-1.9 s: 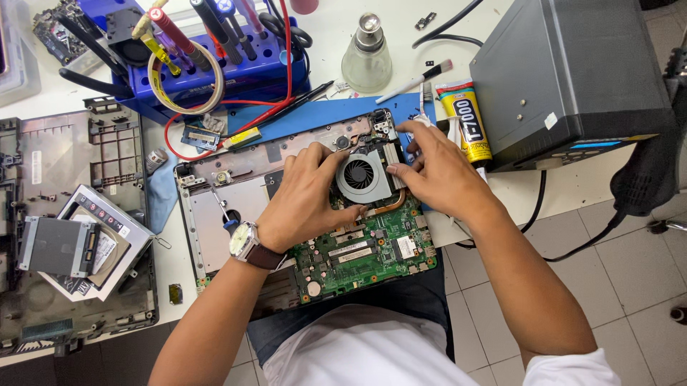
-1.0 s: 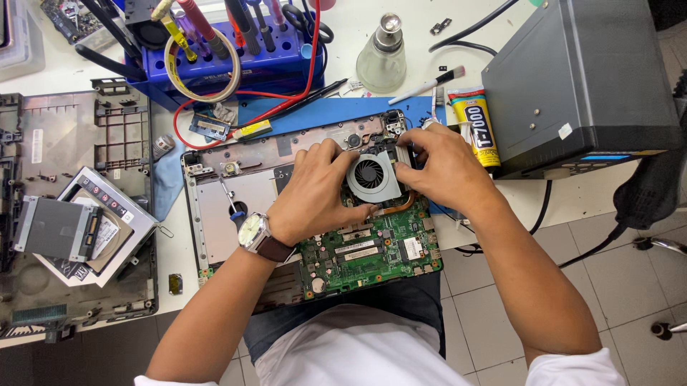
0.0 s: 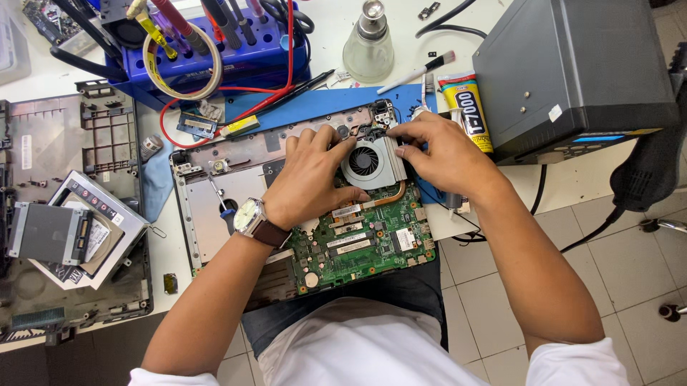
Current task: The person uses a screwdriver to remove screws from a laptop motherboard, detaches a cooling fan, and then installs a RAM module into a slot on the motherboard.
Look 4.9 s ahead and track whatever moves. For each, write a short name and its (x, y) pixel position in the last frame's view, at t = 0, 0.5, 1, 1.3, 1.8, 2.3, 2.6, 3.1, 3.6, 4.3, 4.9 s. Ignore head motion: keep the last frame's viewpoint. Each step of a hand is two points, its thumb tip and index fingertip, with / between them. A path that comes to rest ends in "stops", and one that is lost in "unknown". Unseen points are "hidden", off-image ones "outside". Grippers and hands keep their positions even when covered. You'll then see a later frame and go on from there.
left hand: (367, 200)/(355, 141) (355, 189)/(352, 144) (315, 176)/(321, 152) (318, 189)/(319, 175) (337, 196)/(333, 187) (339, 191)/(335, 190) (342, 187)/(338, 188) (344, 191)/(342, 190) (341, 191)/(340, 187) (341, 186)/(345, 184) (338, 185)/(341, 186)
right hand: (400, 148)/(392, 133) (394, 168)/(393, 132) (383, 175)/(380, 134) (380, 181)/(375, 146) (378, 182)/(376, 142) (377, 182)/(374, 152) (386, 182)/(383, 150) (387, 181)/(385, 150) (388, 180)/(388, 151) (389, 181)/(386, 160) (393, 181)/(388, 167)

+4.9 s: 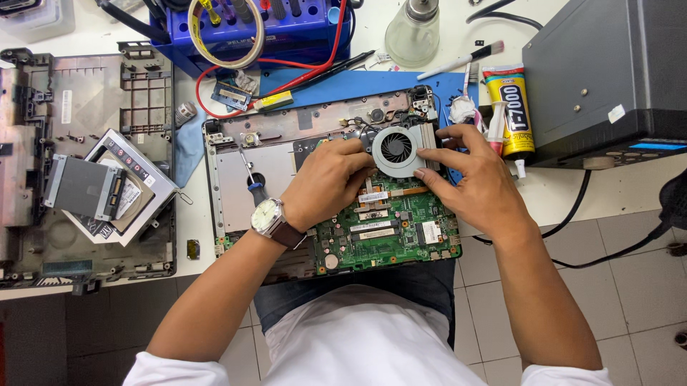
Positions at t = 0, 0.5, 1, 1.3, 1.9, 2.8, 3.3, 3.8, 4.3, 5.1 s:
blue and black screwdriver: (255, 186) (255, 186) (255, 186) (255, 186) (255, 186) (262, 188) (321, 190) (367, 186) (360, 188) (411, 158)
left hand: (368, 170)/(370, 171) (366, 173)/(366, 178) (364, 180)/(364, 183) (346, 193)/(349, 184) (351, 195)/(344, 185) (260, 177)/(243, 143) (305, 166)/(306, 160) (363, 152)/(371, 149) (340, 147)/(350, 151) (335, 126)/(348, 148)
right hand: (425, 171)/(421, 157) (423, 171)/(420, 156) (421, 171)/(419, 155) (406, 173)/(402, 150) (402, 179)/(393, 144) (280, 196)/(277, 176) (317, 218)/(317, 165) (357, 214)/(368, 160) (354, 206)/(359, 161) (425, 170)/(418, 151)

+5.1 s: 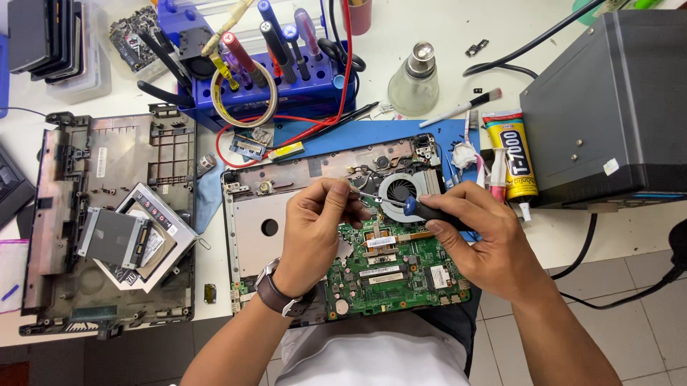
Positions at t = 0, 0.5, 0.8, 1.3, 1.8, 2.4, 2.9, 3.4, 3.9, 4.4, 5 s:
blue and black screwdriver: (416, 208) (455, 215) (496, 201) (517, 207) (505, 212) (481, 224) (472, 215) (468, 210) (482, 209) (498, 207) (468, 209)
left hand: (343, 182)/(356, 200) (389, 201)/(385, 227) (384, 201)/(413, 213) (410, 238)/(415, 236) (416, 238)/(417, 235) (418, 239)/(415, 236) (419, 259)/(410, 241) (438, 234)/(433, 204) (475, 221)/(475, 198) (464, 217)/(448, 218) (455, 219)/(450, 220)
right hand: (430, 221)/(422, 203) (471, 230)/(472, 198) (525, 218)/(541, 197) (521, 205)/(557, 177) (502, 211)/(530, 187) (476, 239)/(483, 223) (463, 221)/(463, 195) (461, 227)/(467, 182) (497, 221)/(483, 177) (459, 214)/(504, 203) (482, 216)/(464, 199)

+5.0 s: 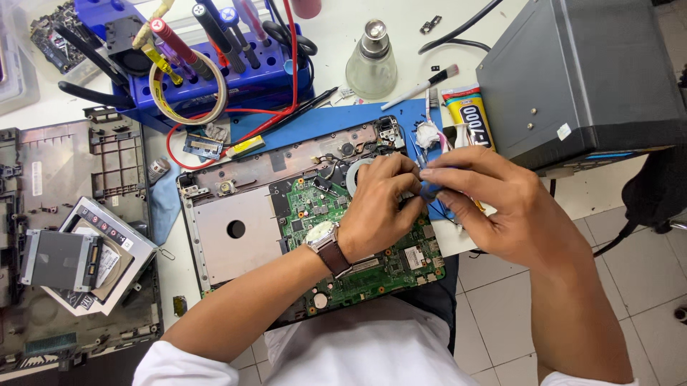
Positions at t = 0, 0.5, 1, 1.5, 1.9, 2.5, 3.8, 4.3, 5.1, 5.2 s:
blue and black screwdriver: (432, 188) (428, 186) (428, 188) (423, 194) (428, 195) (390, 168) (382, 186) (380, 181) (374, 172) (362, 155)
left hand: (422, 198)/(417, 200) (421, 199)/(419, 195) (421, 199)/(420, 190) (423, 216)/(406, 191) (369, 208)/(376, 182) (325, 219)/(327, 208) (307, 211)/(304, 196) (325, 195)/(299, 188) (309, 178)/(293, 165) (311, 179)/(296, 166)
right hand: (445, 193)/(426, 177) (437, 198)/(414, 172) (435, 196)/(415, 178) (422, 201)/(406, 167) (433, 204)/(420, 185) (386, 183)/(368, 141) (367, 205)/(364, 161) (362, 198)/(366, 157) (360, 179)/(356, 147) (345, 160)/(340, 136)

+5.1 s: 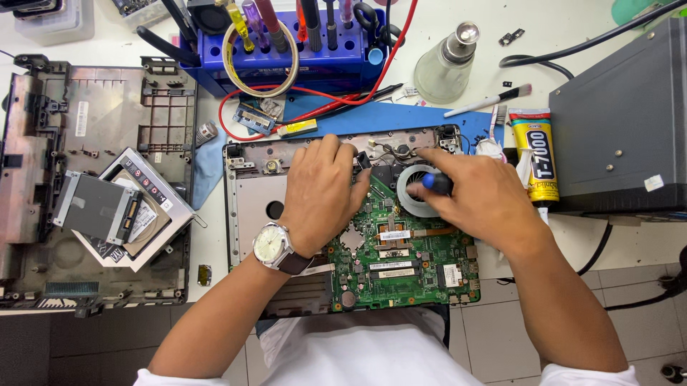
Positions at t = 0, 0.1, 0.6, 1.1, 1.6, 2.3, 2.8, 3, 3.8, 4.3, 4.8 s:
blue and black screwdriver: (436, 183) (427, 163) (406, 138) (431, 128) (467, 102) (519, 93) (490, 111) (465, 137) (460, 149) (464, 152) (467, 151)
thin black cable with white connector: (389, 153) (389, 153) (385, 150) (402, 146) (429, 117) (475, 102) (466, 127) (447, 143) (440, 150) (434, 151) (434, 153)
left hand: (365, 175)/(351, 159) (366, 177)/(354, 161) (360, 167)/(349, 155) (359, 158)/(353, 138) (381, 170)/(379, 161) (422, 216)/(413, 168) (430, 205)/(414, 161) (428, 207)/(413, 164) (426, 209)/(414, 162) (433, 208)/(421, 158) (448, 193)/(425, 159)
right hand: (421, 188)/(421, 153) (409, 164)/(407, 138) (392, 147)/(387, 139) (410, 142)/(399, 139) (432, 118)/(426, 111) (481, 93)/(480, 91) (469, 115)/(461, 104) (457, 145)/(456, 141) (458, 156)/(451, 153) (461, 162)/(448, 158) (463, 160)/(453, 157)

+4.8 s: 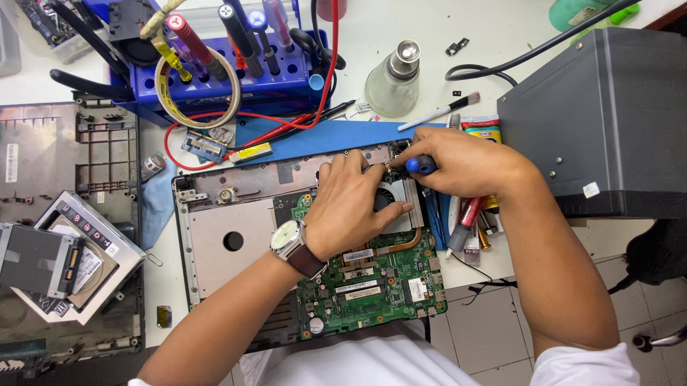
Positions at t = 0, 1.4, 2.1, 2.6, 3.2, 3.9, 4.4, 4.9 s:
blue and black screwdriver: (421, 165) (419, 160) (419, 159) (417, 162) (419, 158) (425, 137) (410, 146) (412, 161)
thin black cable with white connector: (390, 169) (395, 172) (397, 171) (396, 172) (395, 172) (393, 141) (376, 161) (366, 169)
left hand: (405, 210)/(382, 176) (408, 200)/(389, 174) (409, 191)/(389, 176) (405, 194)/(392, 174) (403, 191)/(390, 173) (349, 194)/(351, 175) (373, 167)/(376, 142) (354, 167)/(353, 167)
right hand: (418, 175)/(408, 172) (417, 170)/(415, 165) (417, 172)/(413, 160) (422, 173)/(419, 165) (422, 171)/(415, 158) (405, 148)/(394, 140) (386, 161)/(379, 152) (401, 172)/(398, 168)

